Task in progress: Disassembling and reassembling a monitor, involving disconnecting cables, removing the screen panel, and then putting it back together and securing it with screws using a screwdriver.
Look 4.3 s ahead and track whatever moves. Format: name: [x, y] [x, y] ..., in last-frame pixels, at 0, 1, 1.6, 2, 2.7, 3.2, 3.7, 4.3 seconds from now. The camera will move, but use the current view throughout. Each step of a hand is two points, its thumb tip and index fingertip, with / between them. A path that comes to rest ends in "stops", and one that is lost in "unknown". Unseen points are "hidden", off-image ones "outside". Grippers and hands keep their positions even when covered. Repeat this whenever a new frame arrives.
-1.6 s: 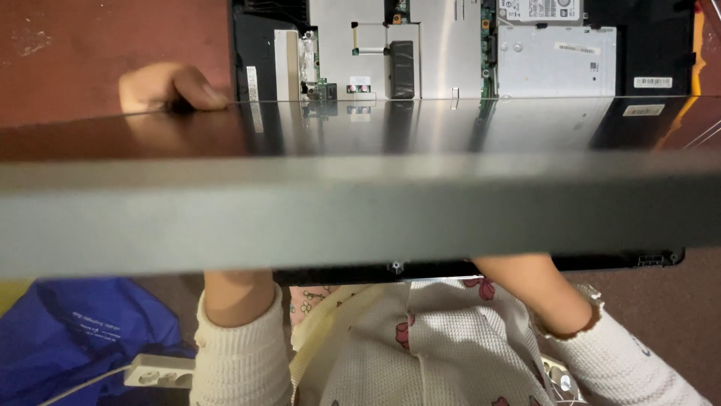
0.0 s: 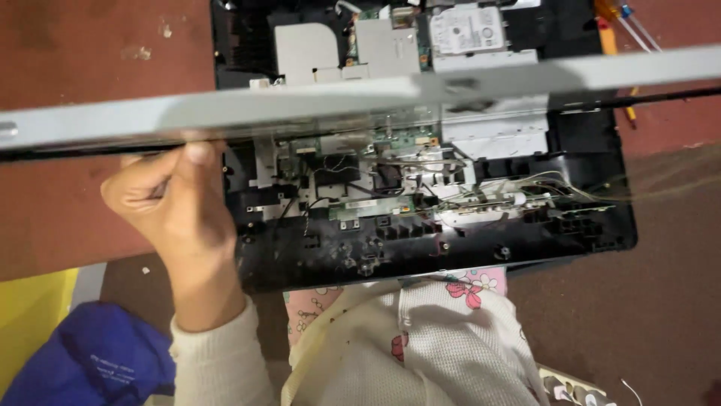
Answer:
black LCD screen panel with silver frame: [372, 113] [486, 178] [424, 103] [380, 50] [423, 80] [429, 72] [424, 81] [419, 90]
left hand: [204, 136]/[212, 188] [116, 210]/[163, 199] unknown

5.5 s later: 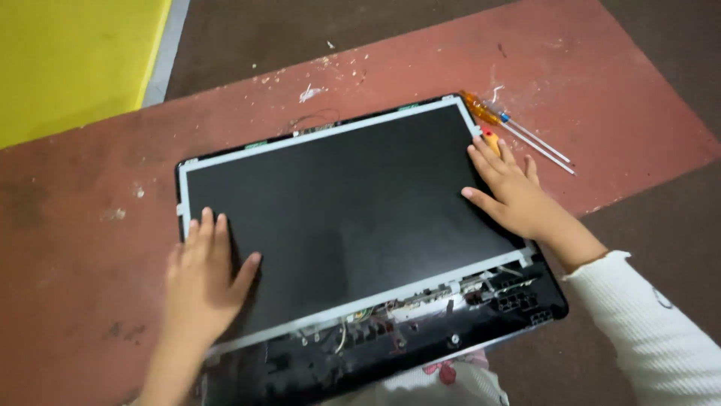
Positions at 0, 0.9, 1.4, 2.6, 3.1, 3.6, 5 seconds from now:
black LCD screen panel with silver frame: [344, 220] [339, 212] [350, 213] [339, 212] [337, 214] [339, 224] [290, 210]
long screwdriver with translucent orange handle: [513, 130] [513, 130] [513, 130] [513, 130] [513, 130] [513, 130] [117, 208]
left hand: [249, 251]/[217, 216] [243, 270]/[213, 235] [194, 325]/[164, 296] [196, 345]/[195, 330] [190, 351]/[188, 337] [194, 368]/[189, 354] [178, 336]/[164, 305]
right hand: [468, 185]/[471, 143] [483, 209]/[475, 171] [451, 273]/[434, 253] unknown

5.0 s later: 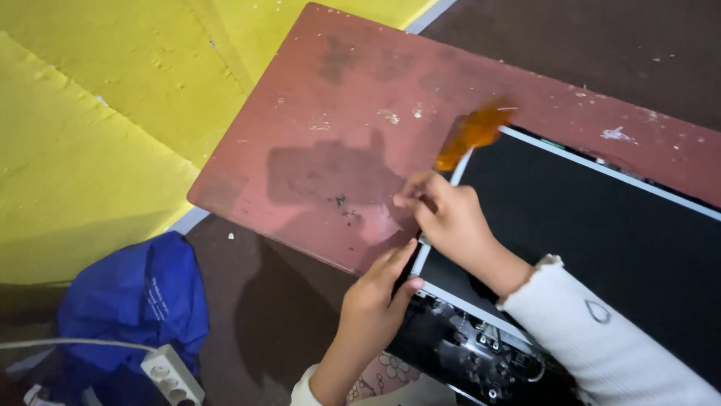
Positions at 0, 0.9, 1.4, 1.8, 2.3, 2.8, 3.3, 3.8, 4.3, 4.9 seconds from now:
long screwdriver with translucent orange handle: [460, 149] [505, 175] [565, 196] [569, 216] [539, 232] [535, 219] [530, 229] [512, 209] [500, 206] [481, 200]
left hand: [416, 280]/[409, 242] [350, 231]/[353, 233] [391, 275]/[396, 268] [406, 294]/[386, 267] [403, 292]/[394, 258] [409, 295]/[406, 264] [406, 295]/[411, 269] [416, 297]/[414, 275] [413, 295]/[411, 279] [416, 297]/[416, 285]
right hand: [404, 202]/[414, 194] [419, 188]/[411, 189] [467, 213]/[458, 214] [473, 252]/[454, 258] [433, 276]/[420, 272] [447, 273]/[444, 276] [432, 280]/[435, 280] [417, 282]/[437, 273] [418, 280]/[428, 277] [421, 276]/[431, 277]

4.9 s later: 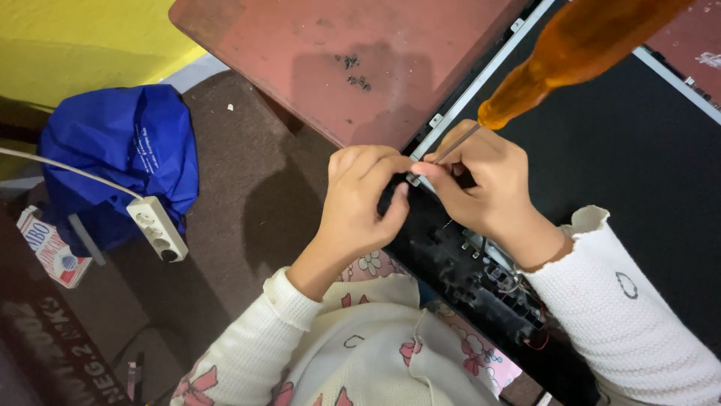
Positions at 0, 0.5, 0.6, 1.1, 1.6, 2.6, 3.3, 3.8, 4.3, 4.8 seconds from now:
long screwdriver with translucent orange handle: [524, 87] [519, 84] [539, 109] [510, 85] [481, 63] [524, 103] [546, 107] [545, 113] [518, 85] [494, 97]
right hand: [422, 158]/[434, 163] [423, 157]/[423, 161] [421, 163]/[431, 167] [428, 160]/[424, 162] [429, 155]/[424, 147] [419, 160]/[424, 162] [432, 156]/[423, 166] [425, 159]/[433, 163] [432, 153]/[439, 168] [423, 157]/[418, 162]

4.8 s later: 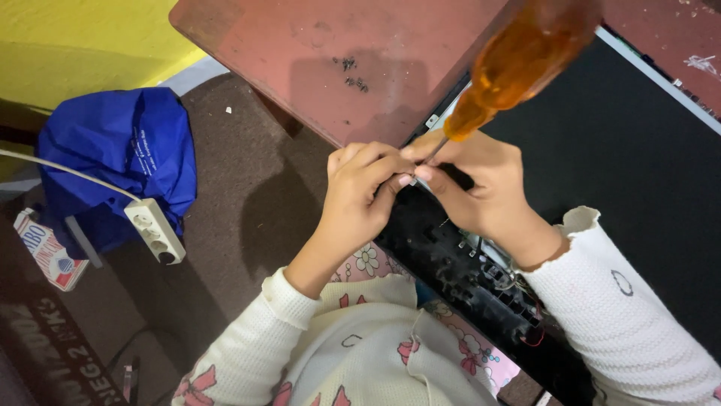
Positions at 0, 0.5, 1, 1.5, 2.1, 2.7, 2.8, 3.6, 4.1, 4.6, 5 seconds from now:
long screwdriver with translucent orange handle: [487, 96] [486, 86] [486, 89] [509, 110] [517, 51] [599, 79] [601, 71] [596, 180] [594, 154] [629, 98] [596, 50]
small black screw: hidden hidden hidden hidden hidden hidden [444, 99] [406, 159] [405, 159] [429, 131] [420, 144]
left hand: [410, 174]/[414, 171] [415, 133]/[412, 51] [462, 105]/[518, 34] [530, 78]/[615, 70] [347, 97]/[340, 88] [388, 116]/[390, 118] [391, 124]/[396, 130] [394, 152]/[397, 163] [395, 155]/[399, 167] [395, 152]/[401, 129] [419, 181]/[401, 133]
right hand: [418, 155]/[414, 160] [416, 161]/[411, 164] [426, 157]/[444, 175] [423, 151]/[436, 164] [419, 155]/[425, 158] [490, 98]/[492, 99] [501, 87]/[503, 88] [442, 158]/[451, 154] [441, 151]/[449, 150] [474, 120]/[476, 121] [450, 121]/[454, 124]

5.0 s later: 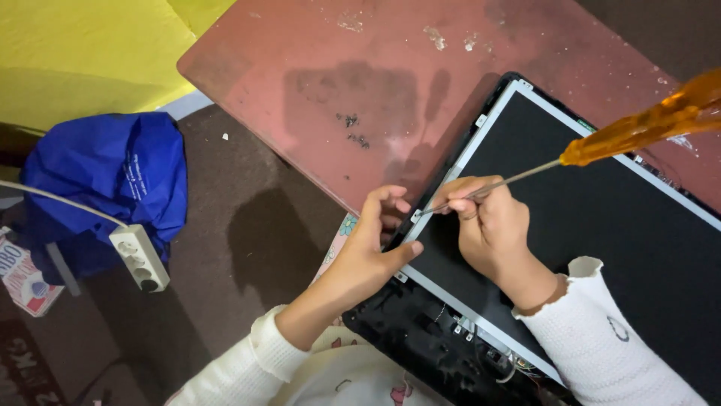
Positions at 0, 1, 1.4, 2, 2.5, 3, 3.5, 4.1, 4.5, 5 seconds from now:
long screwdriver with translucent orange handle: [591, 148] [554, 151] [553, 153] [530, 164] [538, 153] [552, 159] [544, 153] [557, 159] [519, 131] [522, 151]
left hand: [419, 247]/[402, 195] [419, 244]/[415, 215] [417, 244]/[412, 208] [419, 246]/[419, 214] [419, 248]/[423, 199] [419, 249]/[424, 204] [419, 248]/[425, 208] [419, 246]/[423, 210] [422, 246]/[424, 204] [420, 248]/[422, 212]
right hand: [452, 196]/[455, 197] [428, 206]/[434, 200] [426, 207]/[438, 199] [424, 210]/[429, 204] [430, 205]/[431, 199] [429, 205]/[436, 203] [427, 204]/[436, 203] [427, 202]/[445, 207] [429, 203]/[425, 199] [425, 205]/[426, 202]

